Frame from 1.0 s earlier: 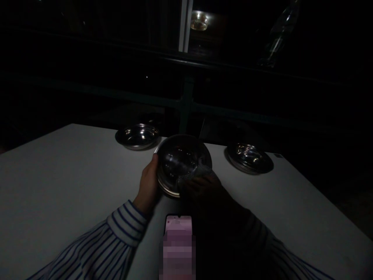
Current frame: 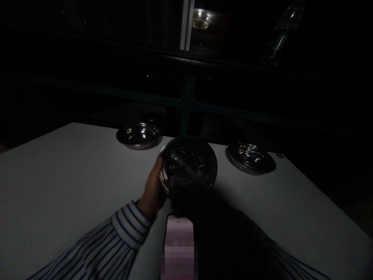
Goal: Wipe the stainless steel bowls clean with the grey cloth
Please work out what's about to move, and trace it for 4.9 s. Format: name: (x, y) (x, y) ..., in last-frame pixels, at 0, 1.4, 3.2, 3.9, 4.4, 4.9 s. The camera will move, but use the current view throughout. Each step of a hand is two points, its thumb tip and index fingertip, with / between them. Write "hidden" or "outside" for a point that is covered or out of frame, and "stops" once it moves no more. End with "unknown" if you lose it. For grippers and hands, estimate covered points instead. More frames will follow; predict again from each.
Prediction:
grey cloth: (188, 187) (221, 169) (195, 183) (192, 183) (185, 184) (183, 187)
left hand: (163, 156)/(176, 154) (150, 156)/(165, 147) (159, 161)/(170, 155) (156, 159)/(171, 155) (157, 158)/(174, 155) (160, 157)/(175, 155)
right hand: (179, 199)/(175, 190) (206, 190)/(200, 189) (181, 216)/(176, 190) (179, 207)/(173, 190) (180, 203)/(173, 185) (179, 204)/(171, 187)

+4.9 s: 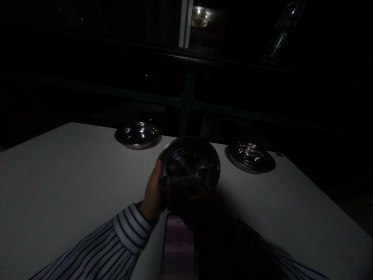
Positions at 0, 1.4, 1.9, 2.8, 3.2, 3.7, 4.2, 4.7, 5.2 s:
grey cloth: (184, 187) (193, 182) (198, 177) (194, 185) (202, 176) (199, 181) (198, 180) (209, 174) (183, 189)
left hand: (160, 157)/(174, 155) (154, 154)/(174, 154) (149, 156)/(169, 153) (155, 157)/(177, 157) (147, 155)/(169, 152) (153, 158)/(172, 158) (152, 157)/(173, 155) (150, 154)/(166, 150) (154, 156)/(171, 156)
right hand: (179, 205)/(171, 188) (186, 199)/(178, 189) (186, 201)/(182, 194) (180, 205)/(174, 192) (193, 198)/(188, 193) (184, 205)/(179, 196) (183, 206)/(177, 193) (200, 193)/(195, 187) (174, 213)/(166, 191)

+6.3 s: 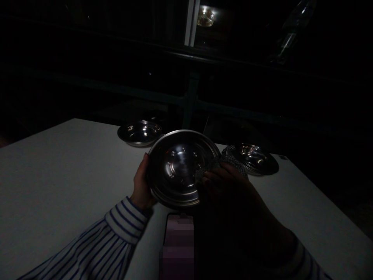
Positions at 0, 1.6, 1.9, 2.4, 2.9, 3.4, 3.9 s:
stainless steel bowl: (184, 169) (183, 161) (184, 158) (185, 164) (190, 165) (191, 169) (186, 164)
grey cloth: (221, 166) hidden hidden (197, 181) (193, 186) (180, 190) (209, 173)
left hand: (148, 153)/(169, 151) (169, 156)/(175, 153) (169, 156)/(175, 152) (157, 153)/(175, 152) (159, 153)/(176, 153) (159, 154)/(177, 154) (151, 152)/(170, 148)

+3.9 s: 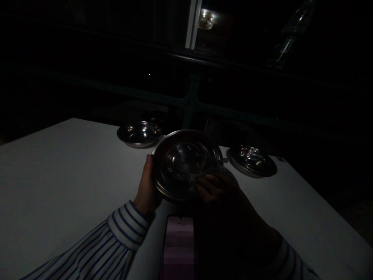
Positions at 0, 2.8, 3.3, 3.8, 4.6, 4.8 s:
stainless steel bowl: (187, 166) hidden hidden (198, 177) (187, 172) (189, 171)
grey cloth: (209, 174) (201, 170) (212, 179) (186, 186) (199, 185) (187, 189)
right hand: (200, 195)/(196, 189) (189, 186)/(182, 172) (196, 203)/(193, 204) (174, 207)/(165, 190) (185, 207)/(182, 196) (177, 208)/(171, 194)

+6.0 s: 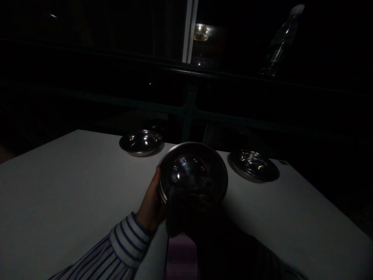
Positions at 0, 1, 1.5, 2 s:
stainless steel bowl: (193, 177) (192, 182) (192, 184) (191, 181)
grey cloth: (184, 202) (197, 196) (211, 179) (179, 205)
right hand: (180, 215)/(173, 201) (190, 216)/(187, 206) (207, 193)/(203, 188) (179, 220)/(169, 204)

